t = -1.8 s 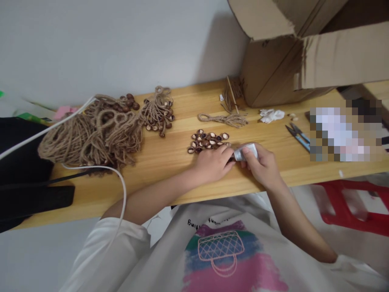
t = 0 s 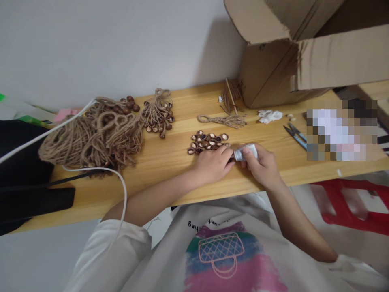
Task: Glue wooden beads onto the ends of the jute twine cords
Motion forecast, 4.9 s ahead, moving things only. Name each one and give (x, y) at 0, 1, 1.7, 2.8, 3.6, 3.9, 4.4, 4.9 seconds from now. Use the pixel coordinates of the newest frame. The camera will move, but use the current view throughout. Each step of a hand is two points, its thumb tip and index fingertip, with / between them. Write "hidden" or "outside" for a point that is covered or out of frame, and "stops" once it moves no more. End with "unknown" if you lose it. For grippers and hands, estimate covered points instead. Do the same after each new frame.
right hand: (243, 150)/(243, 161) (242, 150)/(241, 157) (243, 150)/(241, 158) (243, 150)/(239, 153) stops

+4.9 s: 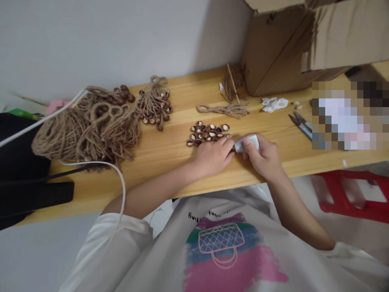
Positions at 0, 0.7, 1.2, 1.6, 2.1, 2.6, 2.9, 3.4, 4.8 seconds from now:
right hand: (244, 140)/(241, 145) (244, 140)/(240, 145) (245, 141)/(240, 144) (246, 140)/(240, 145) (245, 141)/(239, 143) (245, 141)/(240, 145) (244, 141)/(239, 144) (247, 140)/(242, 143) (255, 136)/(250, 149)

